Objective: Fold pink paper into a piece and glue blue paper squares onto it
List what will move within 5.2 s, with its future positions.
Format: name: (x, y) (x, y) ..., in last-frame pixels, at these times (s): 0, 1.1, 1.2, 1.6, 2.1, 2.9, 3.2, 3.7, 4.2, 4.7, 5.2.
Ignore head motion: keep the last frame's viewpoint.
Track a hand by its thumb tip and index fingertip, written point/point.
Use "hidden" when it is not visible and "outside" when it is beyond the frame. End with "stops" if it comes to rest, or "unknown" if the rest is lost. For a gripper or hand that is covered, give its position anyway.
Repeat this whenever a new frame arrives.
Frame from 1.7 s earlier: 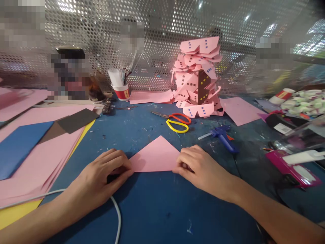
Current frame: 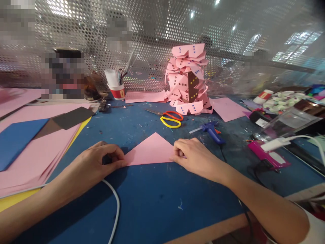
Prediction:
left hand: (128, 160)/(123, 160) (121, 160)/(118, 161) (121, 162)/(118, 161) (120, 162)/(118, 160) (119, 161)/(120, 159) (140, 164)/(143, 164) (141, 161)/(141, 160) (141, 160)/(140, 159) (135, 158)/(139, 163) (133, 165)/(140, 164) (130, 167)/(144, 163)
right hand: (172, 157)/(180, 158) (176, 158)/(178, 158) (177, 158)/(179, 158) (182, 159)/(177, 158) stops

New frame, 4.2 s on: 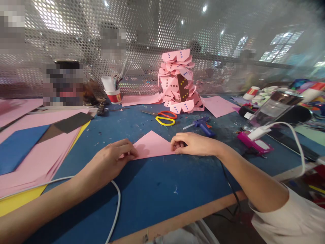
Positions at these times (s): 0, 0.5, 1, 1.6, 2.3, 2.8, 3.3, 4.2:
left hand: (133, 153)/(136, 158) (131, 159)/(137, 158) (128, 161)/(141, 158) (129, 161)/(149, 153) (130, 161)/(150, 153) (127, 161)/(146, 156) stops
right hand: (177, 152)/(172, 152) (177, 152)/(173, 152) (177, 152)/(174, 152) (180, 150)/(175, 152) (181, 145)/(178, 148) (152, 157)/(149, 158) (155, 158)/(155, 158) (179, 153)/(176, 156)

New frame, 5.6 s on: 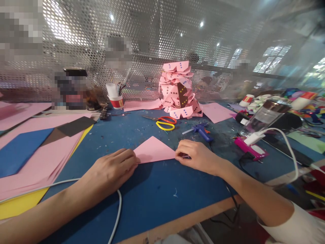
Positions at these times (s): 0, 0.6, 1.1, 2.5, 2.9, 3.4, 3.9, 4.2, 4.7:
left hand: (135, 164)/(138, 166) (137, 161)/(138, 164) (138, 159)/(138, 162) (133, 157)/(130, 159) (130, 157)/(128, 160) (130, 157)/(125, 159) (127, 158)/(125, 160) stops
right hand: (178, 157)/(178, 159) (171, 162)/(171, 159) (166, 158)/(167, 160) (169, 155)/(172, 156) stops

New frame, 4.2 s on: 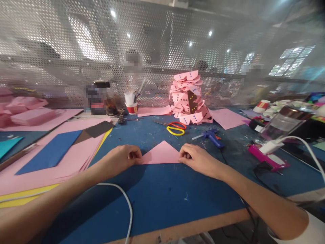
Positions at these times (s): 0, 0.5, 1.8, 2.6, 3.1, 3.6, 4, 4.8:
left hand: (140, 159)/(139, 161) (140, 159)/(139, 162) (140, 160)/(145, 164) (141, 164)/(154, 164) (145, 165)/(156, 163) stops
right hand: (180, 159)/(183, 160) (181, 159)/(183, 161) (187, 158)/(183, 160) (189, 159)/(183, 160) (183, 156)/(180, 158) (161, 162)/(161, 162) (162, 162)/(162, 163) (173, 162)/(172, 164)

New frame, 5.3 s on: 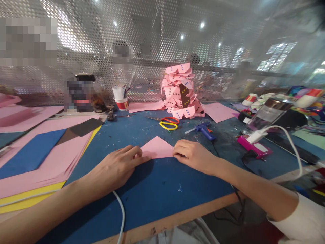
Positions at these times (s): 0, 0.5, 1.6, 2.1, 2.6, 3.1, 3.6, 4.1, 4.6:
left hand: (135, 161)/(152, 158) (134, 161)/(152, 158) (135, 161)/(151, 158) (150, 156)/(149, 158) (154, 154)/(149, 156) (150, 155)/(150, 157) (149, 156)/(148, 159) stops
right hand: (175, 155)/(174, 158) (180, 154)/(178, 157) (184, 152)/(183, 154) (166, 154)/(166, 154) (161, 154)/(165, 154) (163, 154)/(164, 154) stops

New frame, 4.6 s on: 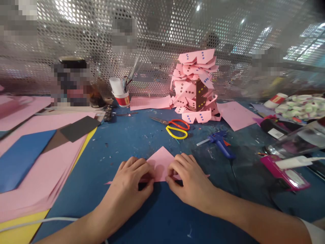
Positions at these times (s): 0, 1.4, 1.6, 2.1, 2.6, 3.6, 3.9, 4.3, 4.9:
left hand: (149, 178)/(152, 180) (139, 178)/(140, 182) (136, 178)/(138, 182) (133, 178)/(135, 182) (130, 179)/(131, 183) (123, 178)/(125, 182) (122, 178)/(123, 182) (116, 177)/(119, 180) (142, 191)/(155, 182)

